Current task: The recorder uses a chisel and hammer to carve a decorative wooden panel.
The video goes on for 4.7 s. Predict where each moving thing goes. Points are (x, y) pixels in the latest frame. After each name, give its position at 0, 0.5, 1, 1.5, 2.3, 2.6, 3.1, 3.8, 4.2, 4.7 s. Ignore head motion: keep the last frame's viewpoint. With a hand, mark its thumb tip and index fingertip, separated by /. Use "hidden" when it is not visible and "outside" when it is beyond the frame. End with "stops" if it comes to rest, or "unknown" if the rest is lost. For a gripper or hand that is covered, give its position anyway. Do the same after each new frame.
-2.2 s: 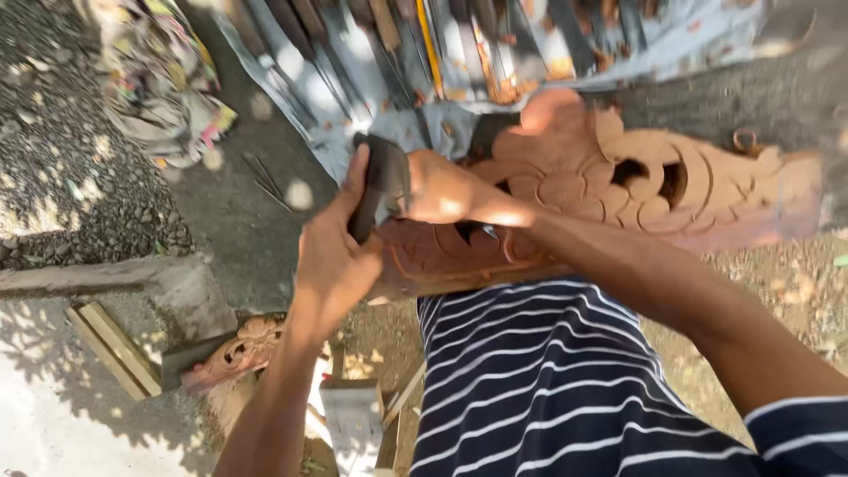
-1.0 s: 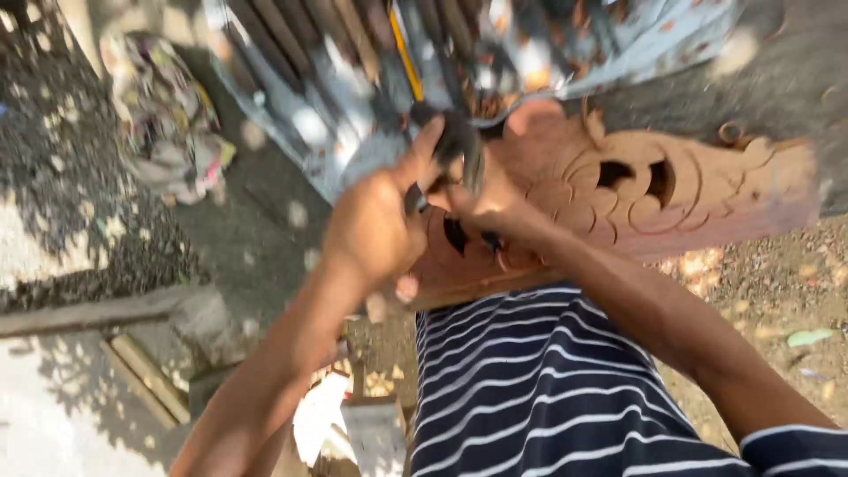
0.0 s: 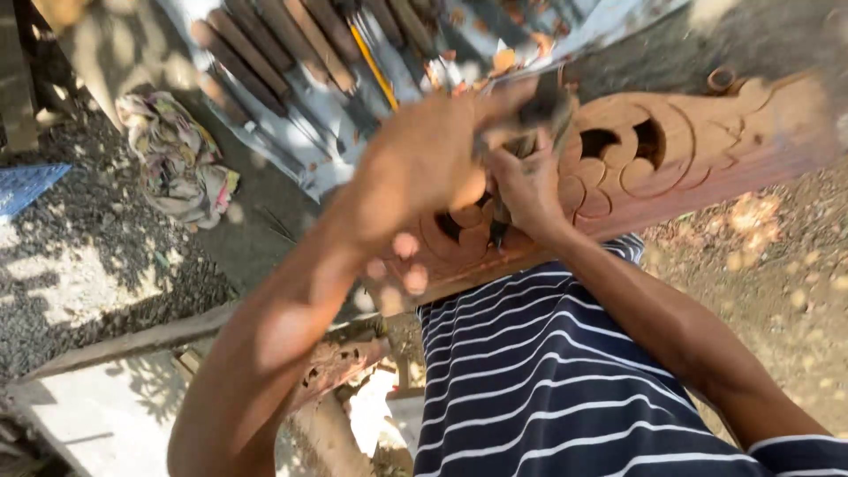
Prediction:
claw hammer with dark handle: (510, 126) (511, 91) (443, 131) (490, 182) (625, 178) (632, 198) (643, 198) (532, 275) (217, 379) (251, 422)
wooden-handled carving chisel: (509, 186) (526, 216) (512, 202) (511, 217) (544, 212) (568, 221) (545, 245) (517, 275) (360, 321) (343, 335)
left hand: (508, 90)/(498, 3) (508, 101)/(528, 10) (463, 141)/(484, 90) (437, 204)/(510, 144) (562, 191)/(621, 136) (576, 204)/(634, 147) (571, 248)/(617, 204) (503, 281)/(547, 243) (285, 389)/(243, 360) (279, 402)/(268, 400)
right hand: (487, 148)/(496, 145) (500, 192)/(516, 189) (490, 171)/(504, 172) (492, 188)/(491, 178) (521, 201)/(532, 196) (534, 210)/(577, 193) (535, 233)/(544, 216) (530, 251)/(527, 246) (348, 319)/(332, 285) (341, 367)/(319, 332)

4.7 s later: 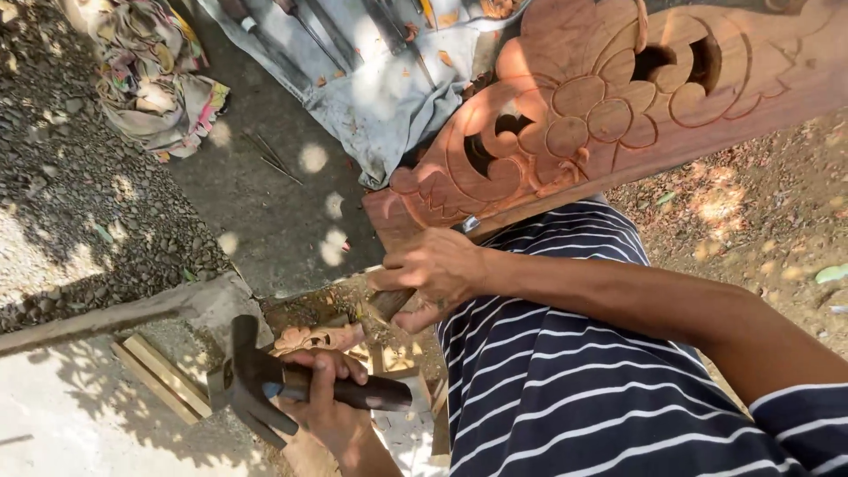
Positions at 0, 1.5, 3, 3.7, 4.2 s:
claw hammer with dark handle: (294, 380) outside outside (777, 114) (504, 173)
wooden-handled carving chisel: (404, 285) hidden (720, 217) (677, 215) (664, 67)
left hand: (327, 358)/(312, 356) outside outside (709, 144)/(833, 66) (534, 203)/(496, 98)
right hand: (403, 320)/(375, 280) (646, 212)/(717, 205) (692, 205)/(758, 189) (706, 156)/(725, 119) (619, 79)/(635, 63)

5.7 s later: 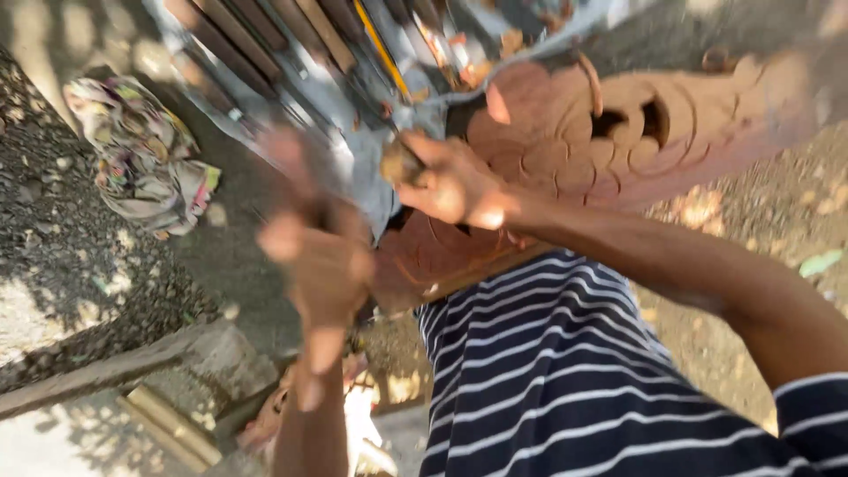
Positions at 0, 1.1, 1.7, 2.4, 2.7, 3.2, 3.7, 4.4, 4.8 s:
claw hammer with dark handle: (318, 205) (306, 224) (332, 251) (512, 100) (492, 122) (368, 196) (423, 279) (544, 361) (633, 374)
wooden-handled carving chisel: (417, 172) (401, 170) (496, 143) (531, 143) (526, 173) (593, 130) outside (720, 58) (575, 117)
left hand: (325, 204)/(313, 164) (333, 211)/(320, 201) (361, 254)/(298, 184) (487, 131)/(564, 29) (475, 144)/(523, 59) (389, 200)/(337, 105) (427, 296)/(413, 249) (564, 355)/(514, 350) (648, 381)/(652, 376)
right hand: (399, 188)/(400, 163) (394, 192)/(382, 164) (465, 130)/(468, 90) (499, 111)/(532, 54) (496, 117)/(503, 76) (541, 138)/(547, 102) (800, 1)/outside (678, 47)/(655, 28) (574, 134)/(536, 108)

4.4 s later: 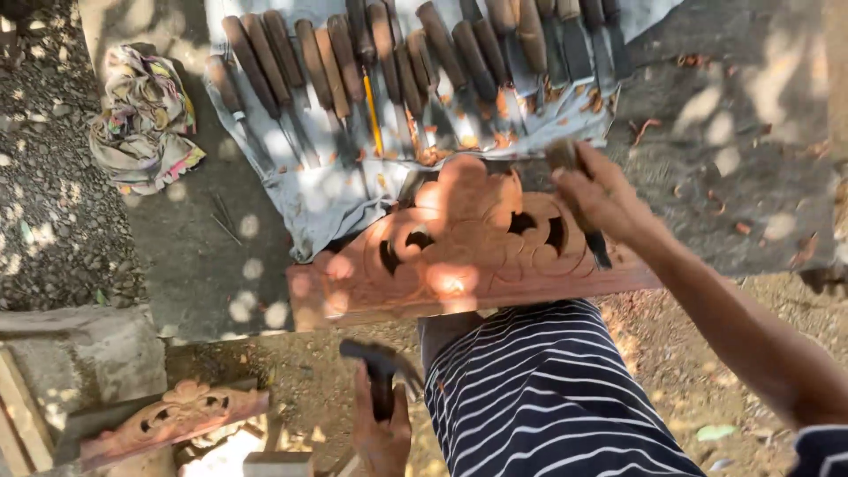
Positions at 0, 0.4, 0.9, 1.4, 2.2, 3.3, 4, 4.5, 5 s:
claw hammer with dark handle: (380, 384) (473, 454) (431, 439) (388, 423) (125, 308) (258, 154) (51, 130) (107, 268) (59, 300)
wooden-handled carving chisel: (578, 196) (471, 190) (445, 365) (394, 337) (303, 206) (306, 205) (226, 189) (181, 233) (175, 265)
left hand: (401, 386)/(359, 364) (482, 464)/(488, 462) (469, 416)/(479, 418) (406, 431)/(400, 429) (176, 328)/(157, 315) (220, 161)/(261, 130) (90, 172)/(82, 79) (119, 291)/(97, 223) (95, 298)/(83, 287)
right hand: (552, 175)/(547, 158) (463, 201)/(450, 173) (444, 387)/(435, 362) (393, 370)/(391, 340) (283, 193)/(302, 190) (283, 185)/(305, 171) (206, 195)/(223, 174) (170, 250)/(162, 223) (180, 285)/(159, 269)

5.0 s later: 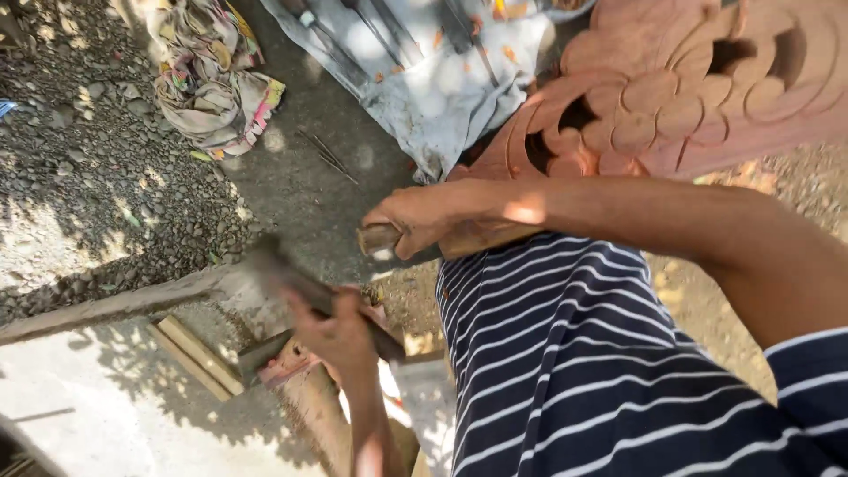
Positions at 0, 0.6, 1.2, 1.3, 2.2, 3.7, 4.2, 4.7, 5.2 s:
claw hammer with dark handle: (318, 298) (314, 266) (567, 70) (574, 93) (443, 192) (344, 223) (828, 150) outside outside
wooden-handled carving chisel: (391, 238) (547, 128) (560, 130) (558, 130) (492, 188) (629, 152) (690, 168) (698, 195) (729, 245)
left hand: (347, 289)/(327, 281) (355, 274)/(331, 263) (538, 123)/(593, 28) (513, 128)/(596, 40) (434, 233)/(443, 135) (380, 237)/(360, 217) (755, 204)/outside outside outside
right hand: (405, 257)/(376, 247) (521, 110)/(534, 80) (539, 125)/(554, 98) (530, 124)/(552, 110) (458, 181)/(455, 139) (617, 112)/(640, 106) (668, 151)/(690, 144) (705, 153)/(715, 153) (767, 241)/(753, 244)

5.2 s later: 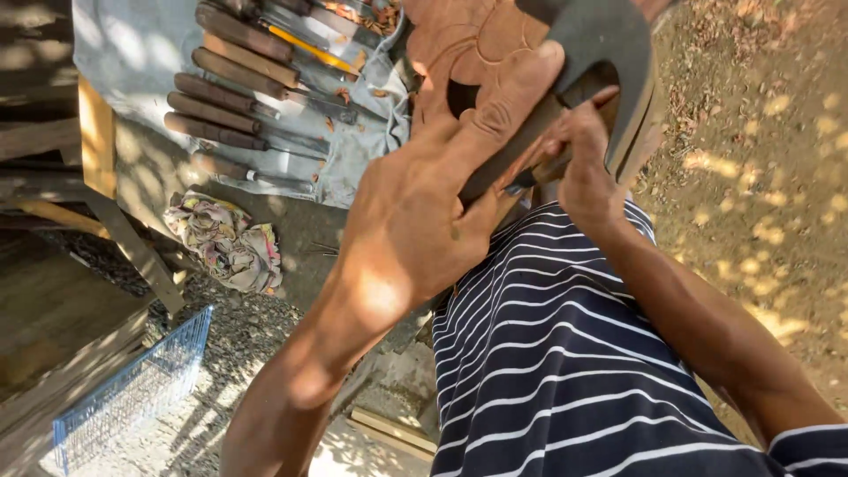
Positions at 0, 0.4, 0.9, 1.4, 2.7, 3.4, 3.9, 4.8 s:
claw hammer with dark handle: (530, 139) (756, 35) outside (776, 46) (494, 47) (504, 140) (328, 360) (360, 389)
wooden-handled carving chisel: (546, 162) (635, 123) hidden hidden (569, 112) (513, 232) (341, 264) (372, 317)
left hand: (524, 188)/(546, 71) (638, 87)/outside (722, 27)/outside (713, 99)/outside (469, 102)/outside (476, 183)/(518, 101) (357, 356)/(343, 353) (389, 371)/(352, 365)
right hand: (573, 129)/(565, 142) (576, 106)/(589, 99) (545, 111)/(549, 102) (557, 77)/(553, 70) (544, 84)/(565, 76) (504, 167)/(511, 169) (332, 289)/(347, 273) (384, 332)/(381, 325)

